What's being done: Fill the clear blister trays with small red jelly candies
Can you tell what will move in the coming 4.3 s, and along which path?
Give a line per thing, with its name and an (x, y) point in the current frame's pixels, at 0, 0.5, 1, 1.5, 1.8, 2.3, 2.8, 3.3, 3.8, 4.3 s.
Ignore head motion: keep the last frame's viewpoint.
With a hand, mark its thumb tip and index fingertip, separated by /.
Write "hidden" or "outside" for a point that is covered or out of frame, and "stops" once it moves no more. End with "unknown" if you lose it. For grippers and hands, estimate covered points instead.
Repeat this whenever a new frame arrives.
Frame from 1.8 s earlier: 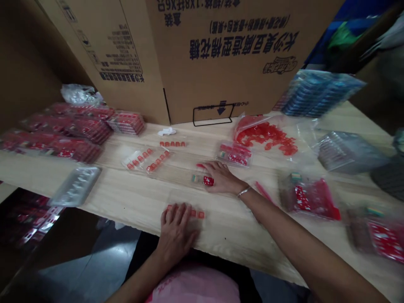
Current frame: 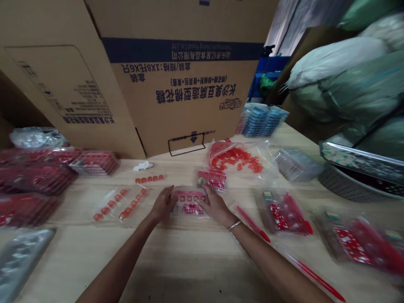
clear blister strip with red jellies: (189, 199) (182, 212) (209, 174) (214, 177) stops
clear blister strip with red jellies: (133, 204) (133, 204) (182, 240) (190, 253) (191, 256) (185, 259) (185, 260) (184, 261) (190, 264) (173, 269)
clear tray with red dotted packet and red stick: (189, 207) (182, 222) (209, 179) (214, 182) stops
clear tray with red dotted packet and red stick: (248, 224) (248, 224) (248, 224) (240, 236) (241, 239) (241, 253) (208, 301) (159, 225) (165, 228) (156, 236)
left hand: (174, 195)/(177, 188) (171, 211)/(174, 200) (183, 263)/(192, 251) (168, 254)/(164, 239) (175, 260)/(175, 241) (228, 243)/(235, 231) outside (140, 241)/(146, 236) (143, 261)/(152, 244) (165, 273)/(168, 266)
right hand: (198, 199)/(198, 185) (190, 245)/(180, 210) (214, 193)/(210, 168) (238, 253)/(224, 229) (241, 255)/(224, 229) (247, 261)/(229, 228) outside/(198, 294) (178, 273)/(173, 269) (161, 275)/(160, 274) (172, 270)/(167, 274)

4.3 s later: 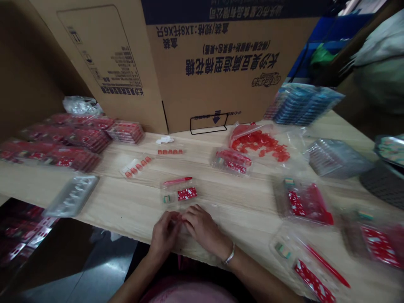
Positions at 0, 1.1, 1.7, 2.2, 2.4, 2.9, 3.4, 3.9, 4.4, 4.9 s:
clear blister strip with red jellies: (186, 221) (181, 211) (177, 184) (177, 183) (186, 190) (226, 153) (231, 152) stops
clear blister strip with red jellies: (138, 167) (138, 167) (138, 167) (138, 167) (138, 167) (156, 176) (182, 196) (223, 225) (231, 238) (231, 238)
clear tray with red dotted packet and red stick: (179, 191) (179, 191) (179, 191) (177, 189) (188, 197) (227, 157) (232, 157) stops
clear tray with red dotted packet and red stick: (309, 268) (309, 268) (309, 268) (309, 268) (309, 268) (309, 268) (309, 268) (288, 261) (272, 275) (227, 230)
left hand: (180, 222)/(182, 218) (162, 215)/(166, 212) (159, 180)/(160, 178) (166, 178)/(168, 173) (175, 186)/(176, 179) (159, 185)/(157, 175) (182, 208)/(180, 192) (209, 231)/(210, 206) (239, 288)/(251, 274) (199, 228)/(203, 215)

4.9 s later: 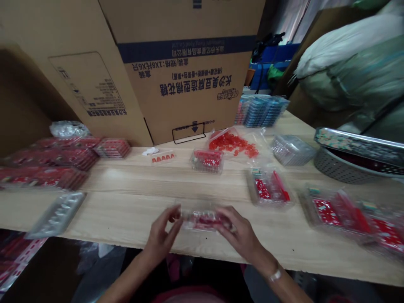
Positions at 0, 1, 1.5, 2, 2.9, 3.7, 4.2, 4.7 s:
clear blister strip with red jellies: (195, 216) (195, 216) (202, 230) (195, 198) (220, 190) (223, 188) (225, 191) (225, 191)
clear tray with red dotted packet and red stick: (202, 219) (197, 216) (199, 222) (191, 211) (202, 206) (201, 210) stops
small green sachet: hidden (180, 192) (180, 192) (180, 192) (180, 192) (172, 197) (170, 196) (161, 199)
small green sachet: hidden (180, 164) (180, 164) (180, 164) (180, 164) (180, 164) (179, 159) (172, 192)
left hand: (178, 221)/(181, 209) (183, 216)/(179, 201) (184, 217)/(177, 200) (187, 223)/(185, 200) (192, 217)/(202, 212) (173, 198)/(175, 199) (171, 197)/(172, 196) (163, 200)/(160, 196)
right hand: (218, 224)/(212, 211) (196, 214)/(196, 208) (196, 220)/(194, 210) (199, 229)/(195, 202) (219, 210)/(222, 188) (220, 205)/(225, 185) (174, 168)/(174, 165) (171, 194)/(170, 191)

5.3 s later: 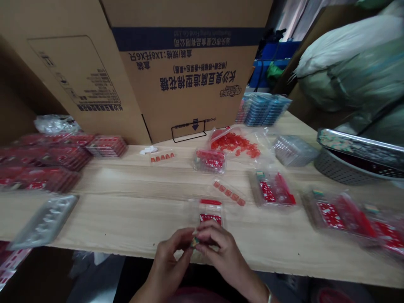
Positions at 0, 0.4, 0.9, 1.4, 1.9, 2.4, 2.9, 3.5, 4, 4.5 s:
clear blister strip with red jellies: (229, 193) (229, 193) (229, 193) (227, 191) (227, 193) (203, 207) (200, 207) (203, 192) (208, 153) (207, 160)
clear tray with red dotted packet and red stick: (207, 214) (207, 214) (207, 214) (207, 214) (207, 214) (207, 214) (201, 218) (203, 204) (208, 158) (207, 165)
small green sachet: (193, 242) (191, 223) (189, 221) (188, 219) (189, 220) hidden hidden (191, 206) hidden hidden
small green sachet: (196, 241) (192, 222) (190, 220) (188, 218) (189, 219) hidden hidden (191, 205) hidden hidden
left hand: (193, 250)/(195, 235) (187, 226)/(189, 211) (185, 218)/(189, 208) (188, 217)/(190, 204) (187, 214)/(186, 204) (184, 211)/(183, 201) (186, 214)/(188, 202) (180, 206)/(179, 198) (203, 149)/(200, 151) unknown
right hand: (196, 248)/(194, 247) (192, 226)/(193, 226) (193, 219)/(187, 217) (225, 209)/(220, 198) (228, 213)/(229, 198) (212, 240)/(208, 207) (208, 238)/(203, 201) (211, 215)/(204, 186) (209, 170)/(207, 151) (213, 160)/(212, 160)

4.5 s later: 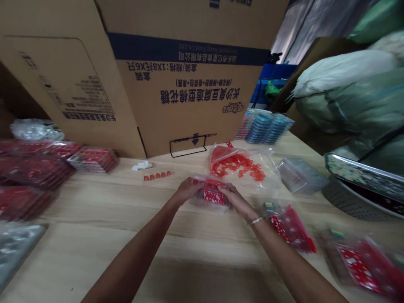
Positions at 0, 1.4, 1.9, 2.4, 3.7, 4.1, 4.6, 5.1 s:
clear blister strip with red jellies: (210, 185) (68, 170) hidden hidden (94, 172) stops
clear tray with red dotted packet and red stick: (210, 192) (69, 176) hidden hidden (92, 177) stops
small stack of filled red candy trays: (210, 198) (75, 183) hidden hidden (93, 182) stops
clear tray with red dotted packet and red stick: (287, 226) (287, 226) (287, 226) (279, 218) (250, 199) (259, 211) stops
clear tray with red dotted packet and red stick: hidden hidden hidden hidden (219, 252) (253, 284) (306, 269) (306, 269)
clear tray with red dotted packet and red stick: hidden hidden hidden hidden hidden (217, 250) (220, 246) (210, 198)
clear tray with red dotted packet and red stick: hidden hidden hidden hidden hidden hidden (224, 262) (213, 229)
right hand: (217, 186)/(215, 184) (161, 197)/(161, 188) (162, 204)/(165, 197) (293, 218)/(298, 203) (216, 286)/(211, 237) outside/(242, 260) (247, 286)/(241, 241) (218, 281)/(214, 243)

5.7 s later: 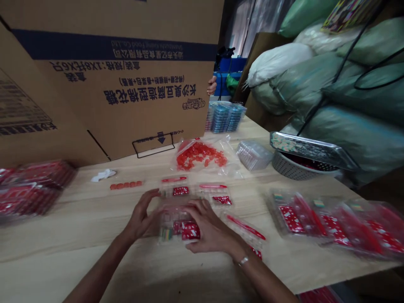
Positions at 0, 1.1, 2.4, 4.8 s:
clear tray with red dotted packet and red stick: (181, 226) (219, 270) (204, 218) hidden
left hand: (165, 209)/(165, 195) (173, 215)/(170, 194) (198, 229)/(196, 215) unknown
right hand: (190, 254)/(180, 214) (230, 271)/(227, 238) (211, 242)/(201, 236) unknown

